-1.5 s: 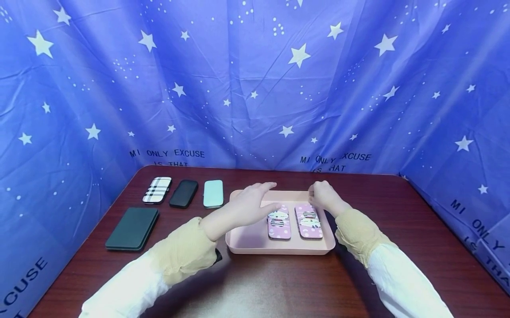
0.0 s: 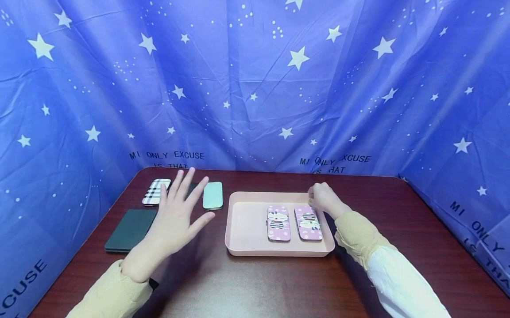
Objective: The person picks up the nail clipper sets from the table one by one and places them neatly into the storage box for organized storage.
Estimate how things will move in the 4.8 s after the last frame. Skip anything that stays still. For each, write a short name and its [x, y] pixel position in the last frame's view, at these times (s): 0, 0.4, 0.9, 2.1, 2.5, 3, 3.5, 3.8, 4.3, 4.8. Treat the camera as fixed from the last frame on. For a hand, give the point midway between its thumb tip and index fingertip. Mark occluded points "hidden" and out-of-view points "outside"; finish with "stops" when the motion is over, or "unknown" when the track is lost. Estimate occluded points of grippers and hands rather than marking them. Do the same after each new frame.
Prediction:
large dark green nail clipper case: [131, 231] [131, 231] hidden [133, 231] [132, 231] [135, 230] [137, 231] [137, 230] [137, 230] [141, 224]
left hand: [217, 196] [197, 192] [173, 194] [141, 218] [141, 218] [139, 215] [137, 216] [138, 218] [137, 221] [141, 217]

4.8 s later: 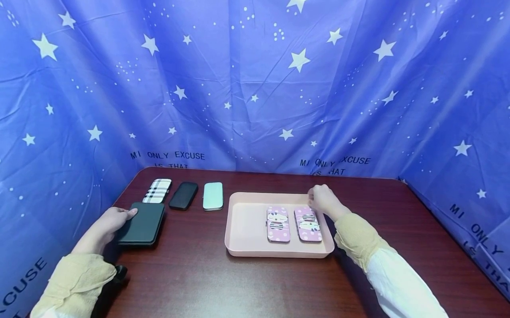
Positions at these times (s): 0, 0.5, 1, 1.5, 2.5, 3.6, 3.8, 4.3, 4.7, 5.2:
large dark green nail clipper case: [141, 223] [152, 212] [170, 204] [188, 199] [233, 203] [248, 217] [249, 217] [250, 218] [250, 221] [250, 223]
left hand: [142, 216] [154, 205] [170, 195] [188, 189] [231, 189] [251, 201] [251, 201] [251, 201] [254, 206] [260, 210]

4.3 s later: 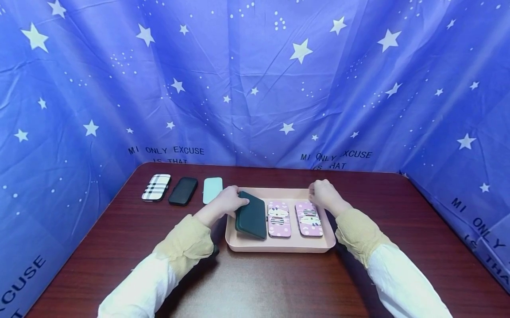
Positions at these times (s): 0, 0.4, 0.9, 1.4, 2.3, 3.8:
left hand: [252, 197] [255, 202] [261, 206] [262, 210] [260, 210] [272, 188]

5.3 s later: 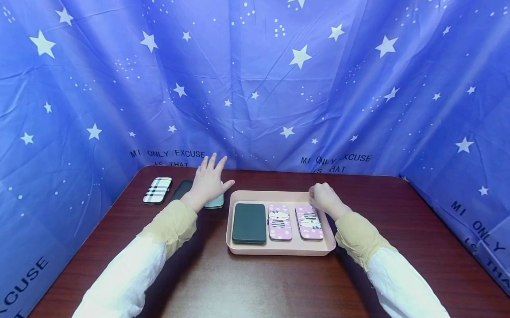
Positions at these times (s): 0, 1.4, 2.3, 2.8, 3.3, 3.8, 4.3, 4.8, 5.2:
mint green nail clipper case: [215, 201] [215, 194] [214, 192] [214, 191] [213, 193] [213, 188] [217, 182] [224, 178] [232, 177]
left hand: [236, 169] [221, 186] unknown

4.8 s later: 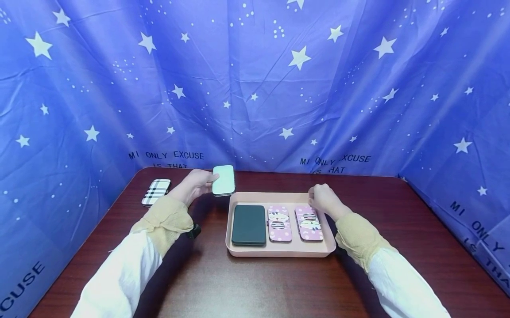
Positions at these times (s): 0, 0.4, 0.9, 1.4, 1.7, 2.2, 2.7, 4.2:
mint green nail clipper case: [223, 179] [232, 179] [245, 179] [264, 177] [275, 185] [290, 196] [302, 205] [312, 219]
left hand: [225, 176] [234, 175] [248, 174] [266, 174] [277, 180] [293, 190] [304, 197] [316, 214]

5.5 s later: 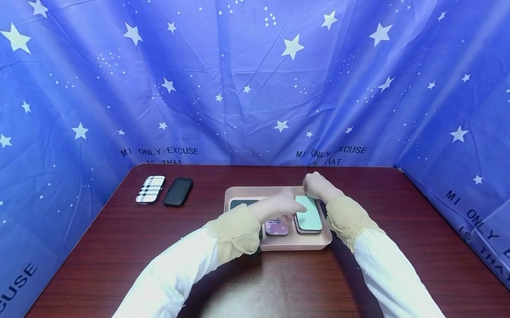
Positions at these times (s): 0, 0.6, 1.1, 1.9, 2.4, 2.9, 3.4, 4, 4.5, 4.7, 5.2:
left hand: [308, 204] [303, 202] [304, 194] [267, 184] [238, 179] [221, 176] unknown

